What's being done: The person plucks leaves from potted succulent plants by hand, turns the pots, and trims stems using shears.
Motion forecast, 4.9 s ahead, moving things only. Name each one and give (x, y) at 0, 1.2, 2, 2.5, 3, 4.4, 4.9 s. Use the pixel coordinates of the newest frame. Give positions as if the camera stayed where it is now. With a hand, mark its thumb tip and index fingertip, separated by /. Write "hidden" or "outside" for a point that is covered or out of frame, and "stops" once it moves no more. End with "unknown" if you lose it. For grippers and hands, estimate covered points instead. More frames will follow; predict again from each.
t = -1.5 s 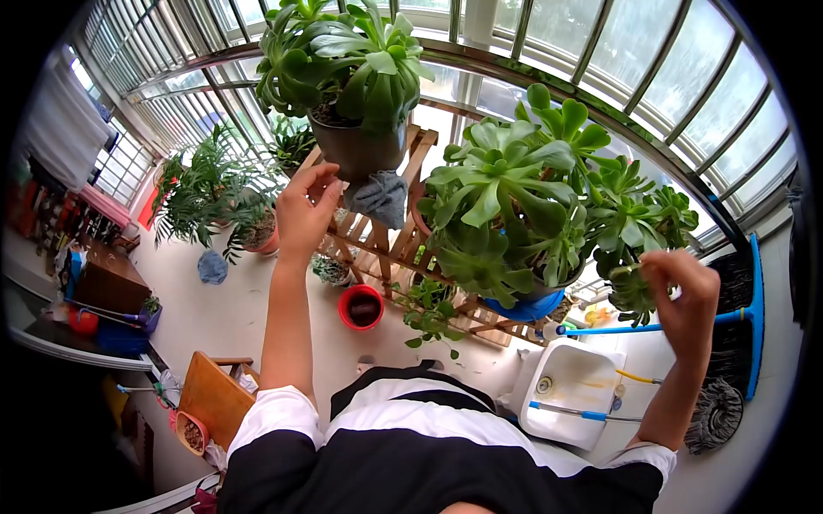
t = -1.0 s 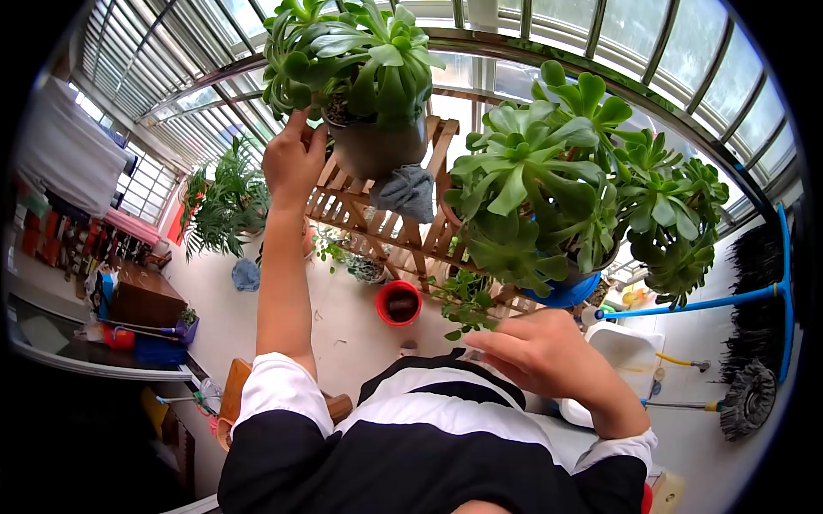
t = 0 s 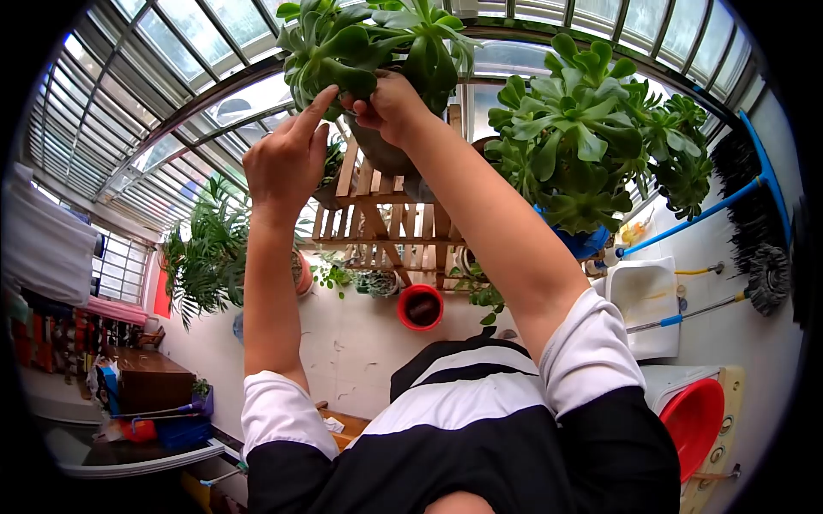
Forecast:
left hand: (321, 127)/(334, 85) (328, 291)/(330, 263) (412, 64)/(409, 41) (413, 59)/(408, 33) (424, 50)/(415, 35) (405, 150)/(406, 143) (379, 359)/(372, 355)
right hand: (350, 72)/(341, 78) (430, 140)/(420, 133) (435, 51)/(407, 33) (452, 36)/(409, 27) (466, 36)/(407, 26) (459, 65)/(418, 59) (557, 175)/(530, 150)

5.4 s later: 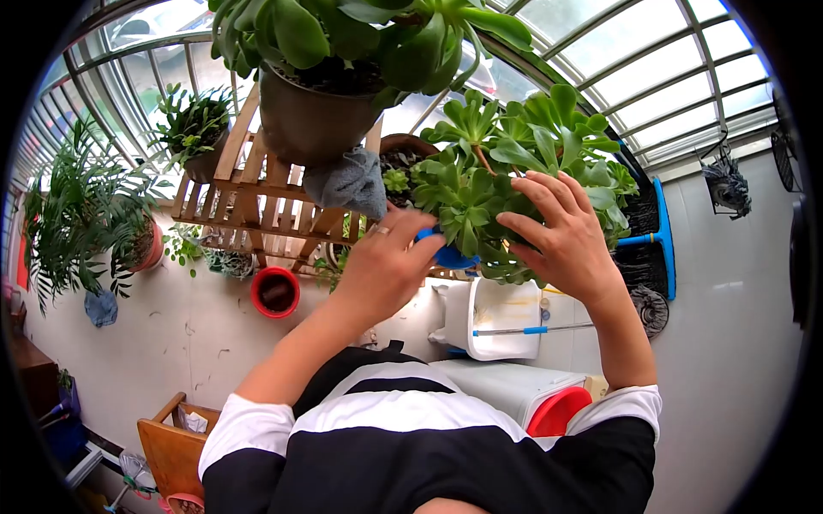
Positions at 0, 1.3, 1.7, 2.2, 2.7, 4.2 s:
left hand: (425, 259)/(438, 241) (479, 233)/(476, 225) (491, 239)/(492, 231) (475, 248)/(483, 240) (496, 258)/(504, 251) (476, 252)/(478, 250)
right hand: (520, 245)/(508, 221) (497, 265)/(492, 244) (503, 271)/(491, 250) (528, 266)/(512, 245) (533, 269)/(512, 255) (537, 257)/(523, 247)

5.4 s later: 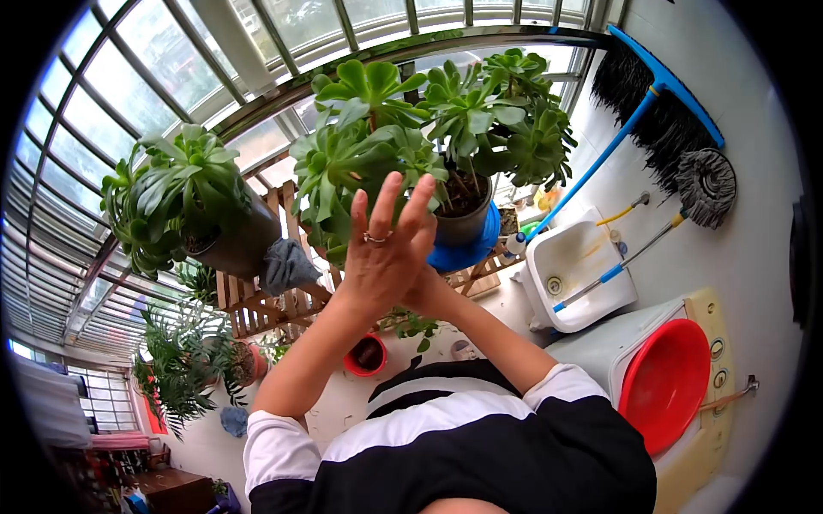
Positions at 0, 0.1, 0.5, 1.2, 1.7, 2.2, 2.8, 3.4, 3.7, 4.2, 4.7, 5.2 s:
thin dried succulent leaf: hidden hidden hidden hidden hidden hidden hidden (401, 226) (417, 299) hidden hidden hidden
left hand: (420, 234)/(428, 220) (412, 228)/(421, 212) (370, 231)/(379, 195) (365, 242)/(384, 233) (360, 250)/(377, 236) (359, 253)/(378, 239) (357, 255)/(378, 241) (353, 255)/(375, 236) (354, 256)/(374, 237) (353, 257)/(371, 236) (363, 261)/(374, 239) (466, 256)/(457, 221)
right hand: (379, 290)/(372, 261) (386, 289)/(377, 264) (413, 255)/(404, 248) (389, 222)/(382, 216) (368, 221)/(368, 210) (361, 212)/(363, 203) (377, 229)/(368, 218) (407, 226)/(402, 225) (432, 311)/(427, 304) (358, 227)/(355, 216) (366, 232)/(363, 216) (376, 240)/(380, 236)

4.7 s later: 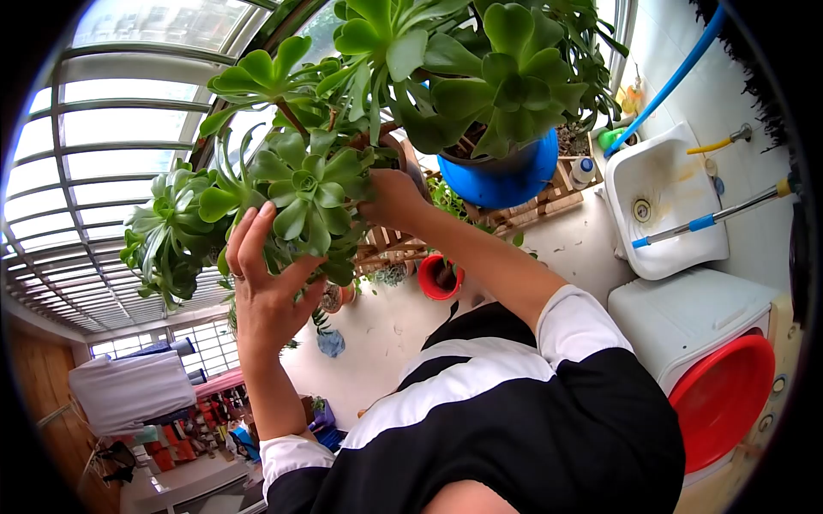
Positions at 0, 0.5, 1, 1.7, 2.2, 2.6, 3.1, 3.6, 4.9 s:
left hand: (316, 278)/(312, 262) (407, 285)/(384, 243) (275, 188)/(298, 164) (273, 190)/(288, 168) (271, 191)/(284, 169) (274, 191)/(287, 169) (278, 197)/(291, 176) (278, 198)/(292, 179) (274, 198)/(284, 178)
right hand: (360, 203)/(356, 184) (370, 213)/(379, 203) (374, 122)/(374, 115) (358, 110)/(362, 99) (358, 118)/(360, 102) (358, 115)/(366, 106) (351, 107)/(351, 103) (350, 115)/(347, 104) (356, 112)/(358, 110)

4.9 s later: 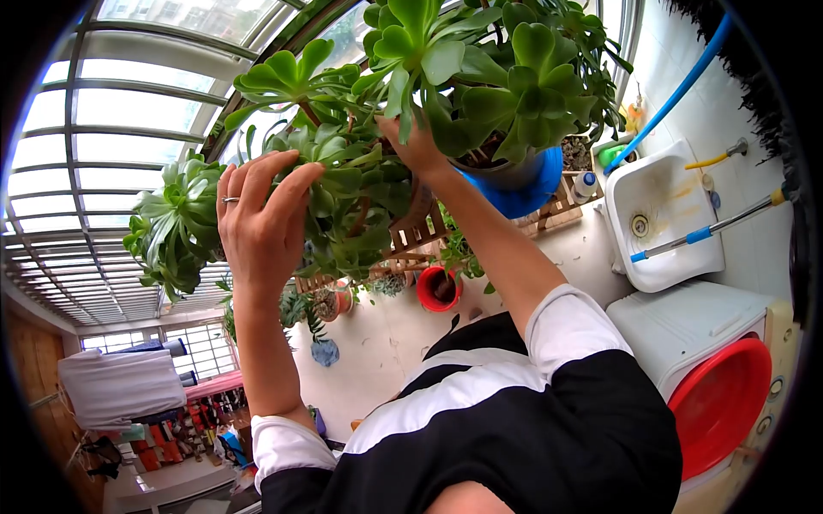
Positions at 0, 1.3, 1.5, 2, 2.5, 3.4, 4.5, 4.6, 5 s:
thin dried succulent leaf: hidden hidden hidden hidden hidden (365, 234) (409, 201) (420, 198) (496, 256)
left hand: (299, 187)/(313, 167) (358, 282)/(373, 267) (346, 287)/(349, 278) (324, 281)/(335, 278) (319, 278)/(336, 275) (349, 295)/(352, 291) (339, 284)/(343, 282) (339, 286)/(343, 283) (360, 299)/(364, 298)
right hand: (376, 115)/(378, 113) (370, 185)/(360, 181) (367, 215)/(362, 211) (363, 223)/(357, 223) (382, 210)/(389, 214) (365, 240)/(366, 228) (420, 200)/(423, 195) (434, 205)/(437, 200) (507, 237)/(515, 242)

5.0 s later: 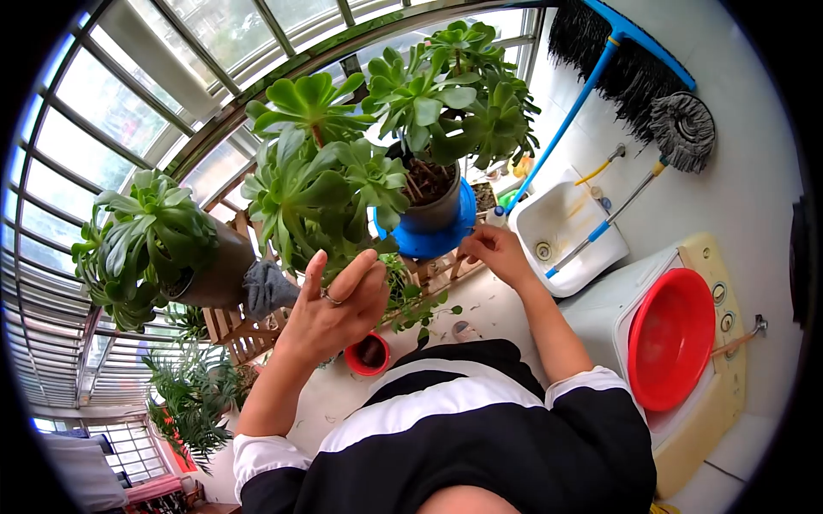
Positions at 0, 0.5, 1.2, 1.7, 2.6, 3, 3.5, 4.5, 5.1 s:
left hand: (363, 298)/(370, 293) (474, 317)/(475, 309) (485, 244)/(488, 236) (497, 146)/(515, 129) (484, 135)/(498, 129) (483, 142)/(499, 135) (480, 143)/(487, 140) (471, 140)/(478, 139) (469, 145)/(479, 145)
right hand: (462, 242)/(467, 248) (463, 150)/(466, 141) (477, 153)/(475, 147) (467, 161)/(462, 155) (454, 150)/(449, 140) (459, 142)/(453, 133) (453, 151)/(446, 142) (456, 147)/(452, 138) (455, 146)/(452, 125)

